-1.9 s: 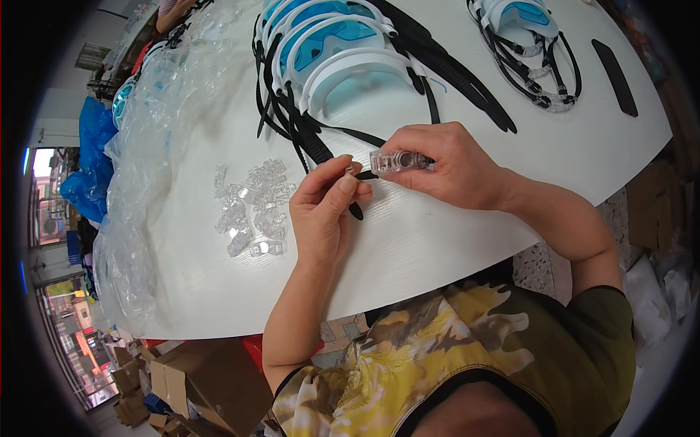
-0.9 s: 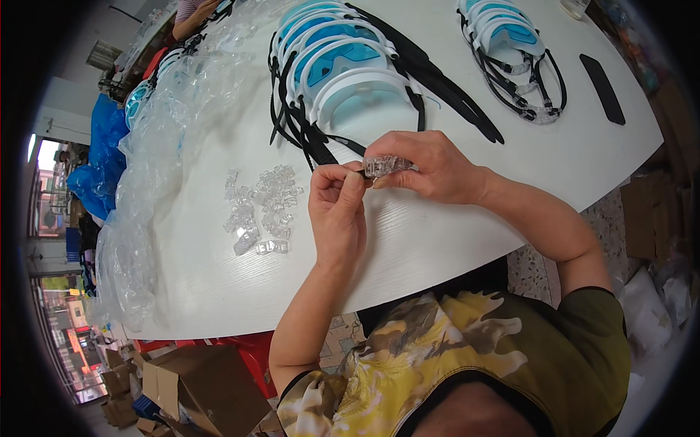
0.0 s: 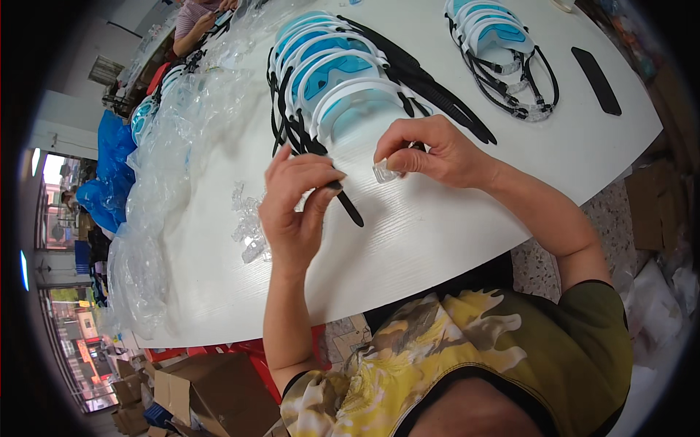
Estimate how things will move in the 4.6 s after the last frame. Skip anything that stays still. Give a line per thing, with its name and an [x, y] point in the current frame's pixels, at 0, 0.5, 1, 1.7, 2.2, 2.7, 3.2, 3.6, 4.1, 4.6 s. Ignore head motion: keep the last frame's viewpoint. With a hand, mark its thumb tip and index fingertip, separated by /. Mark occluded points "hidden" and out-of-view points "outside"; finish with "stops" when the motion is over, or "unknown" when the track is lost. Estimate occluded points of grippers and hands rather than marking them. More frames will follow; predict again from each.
white and blue swim goggles with black strap: [359, 109] [356, 111] [355, 111] [357, 112] [356, 114] [356, 114] [356, 116] [349, 118] [340, 124] [340, 122]
clear plastic strap buckle: [387, 169] [391, 162] [391, 181] [388, 181] [386, 183] [388, 184] [387, 180] [390, 176] [394, 176] [388, 173]
left hand: [336, 182]/[332, 176] [348, 178]/[347, 174] [362, 181]/[362, 176] [368, 179]/[368, 172] [373, 181]/[374, 174] [378, 186]/[376, 182] [378, 183]/[374, 175] [373, 179]/[376, 169] [384, 181]/[379, 171] [379, 181]/[376, 170]
right hand: [388, 177]/[378, 157] [391, 179]/[387, 167] [391, 189]/[393, 176] [390, 185]/[386, 172] [389, 187]/[386, 174] [388, 184]/[385, 174] [387, 179]/[387, 169] [393, 173]/[387, 169] [394, 171]/[389, 162] [390, 169]/[389, 157]

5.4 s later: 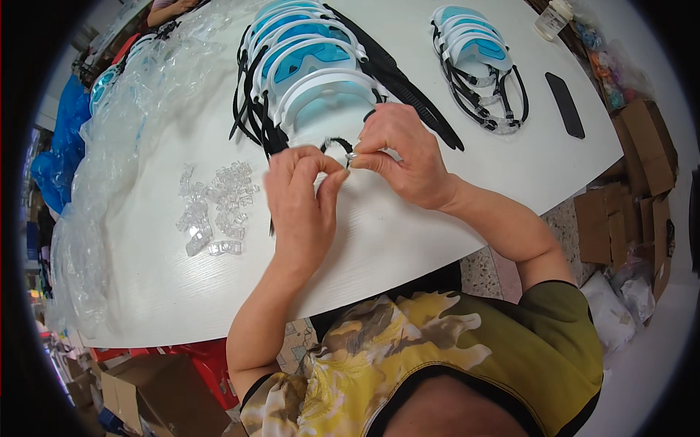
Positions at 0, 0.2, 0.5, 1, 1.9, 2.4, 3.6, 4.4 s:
white and blue swim goggles with black strap: [326, 103] [326, 103] [327, 101] [331, 102] [340, 106] stops
left hand: [339, 171]/[330, 168] [349, 184]/[343, 181] [357, 181]/[333, 179] [343, 201]/[322, 214] [346, 168]/[331, 142] [342, 171]/[331, 145] [353, 180]/[345, 153] [348, 171]/[342, 153]
right hand: [356, 161]/[365, 150] [356, 158]/[369, 146] [350, 170]/[360, 157] [349, 181]/[343, 178] [352, 141]/[332, 139] [357, 137]/[347, 144] [363, 163]/[364, 162] [349, 164]/[360, 154]

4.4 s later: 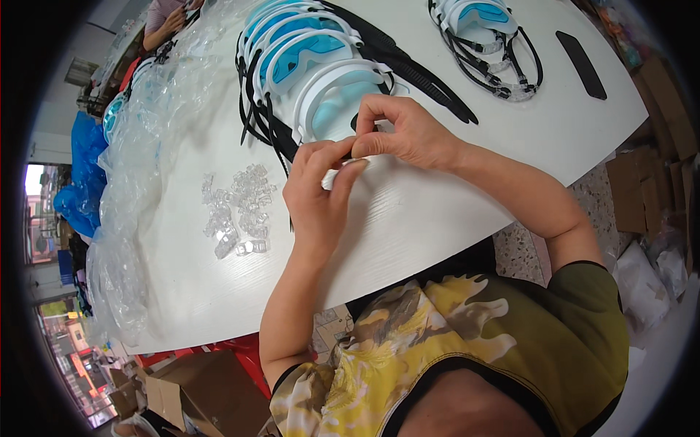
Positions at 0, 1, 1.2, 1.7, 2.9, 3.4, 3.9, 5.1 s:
white and blue swim goggles with black strap: [341, 96] [343, 95] [340, 94] [338, 96] [346, 92] [342, 92] [340, 91] [326, 96]
clear plastic strap buckle: hidden [378, 142] hidden hidden [360, 144] [359, 145] [370, 163] hidden
left hand: [357, 159]/[347, 141] [335, 161]/[317, 161] [330, 157]/[316, 159] [360, 164]/[340, 136] [328, 154]/[318, 145] [326, 154]/[315, 148] [339, 148]/[340, 133] [349, 164]/[323, 158]
right hand: [353, 152]/[366, 140] [364, 163]/[347, 141] [365, 150]/[358, 134] [359, 141]/[365, 136] [371, 94]/[366, 116] [390, 70]/[373, 111] [364, 115]/[368, 111] [378, 95]/[366, 101]

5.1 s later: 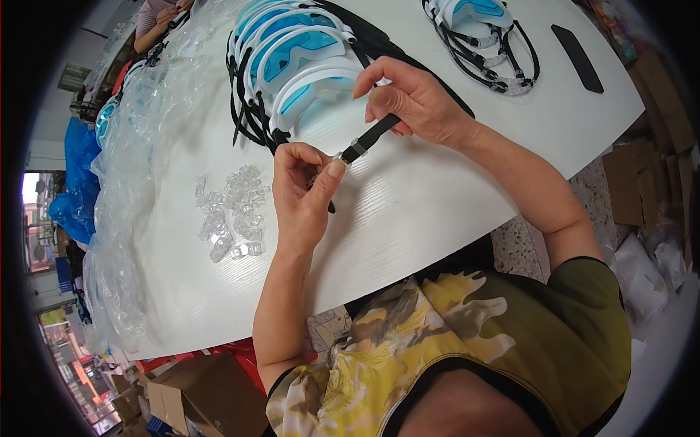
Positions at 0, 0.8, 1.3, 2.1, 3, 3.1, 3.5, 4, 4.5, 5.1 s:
white and blue swim goggles with black strap: [317, 94] [315, 79] [313, 76] [490, 17] stops
clear plastic strap buckle: hidden [355, 165] hidden hidden [534, 103] stops
left hand: [342, 164]/[316, 158] [360, 175]/[351, 154] [387, 193]/[385, 182] [534, 135]/[540, 114] [341, 131]/[346, 112] [302, 104]/[299, 74] [288, 89]/[269, 56] [216, 195]/[215, 180] [260, 201]/[257, 190] [306, 168]/[308, 148]
right hand: [371, 92]/[359, 98] [370, 153]/[350, 127] [311, 70]/[316, 55] [477, 7]/[487, 1] [425, 93]/[432, 74] [423, 85]/[432, 70] [420, 100]/[418, 92] [386, 166]/[381, 159] [373, 167]/[369, 156] [361, 150]/[353, 138]

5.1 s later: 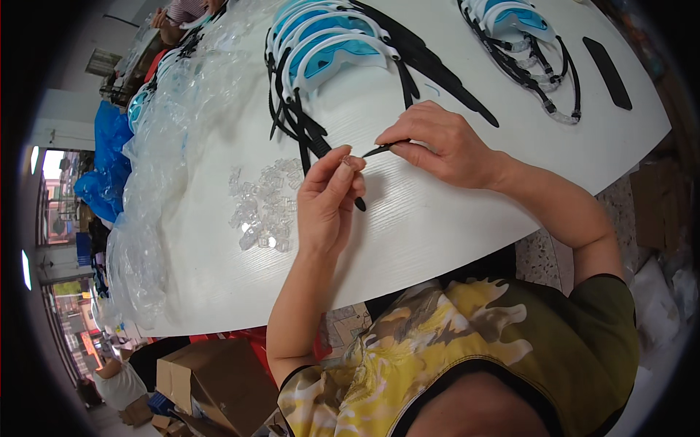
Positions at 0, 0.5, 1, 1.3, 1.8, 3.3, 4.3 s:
small clear plastic clip: [352, 162] [375, 156] [368, 152] [373, 150] [387, 152] hidden hidden
left hand: [344, 166]/[347, 148] [362, 159]/[372, 146] [363, 153]/[363, 133] [367, 157]/[366, 139] [386, 162]/[378, 147] [301, 150]/[296, 137] [359, 139]/[369, 126]
right hand: [398, 153]/[391, 142] [414, 143]/[416, 138] [413, 148]/[417, 144] [413, 146]/[419, 143] [414, 149]/[418, 144] [412, 155]/[404, 142] [408, 128]/[405, 133]

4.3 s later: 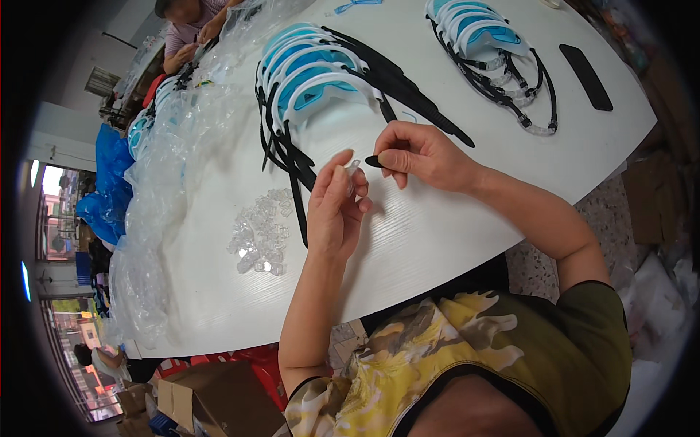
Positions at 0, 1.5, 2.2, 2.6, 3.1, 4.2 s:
small clear plastic clip: [352, 168] [375, 178] [373, 182] [377, 179] [381, 178] [363, 188]
left hand: [340, 170]/[350, 157] [368, 183]/[366, 172] [364, 185]/[359, 172] [369, 183]/[365, 168] [370, 182]/[358, 167] [357, 190]/[347, 174]
right hand: [382, 158]/[381, 162] [374, 165]/[376, 166] [375, 168]/[370, 165] [372, 164]/[367, 156] [374, 162]/[366, 153] [383, 175]/[382, 178]

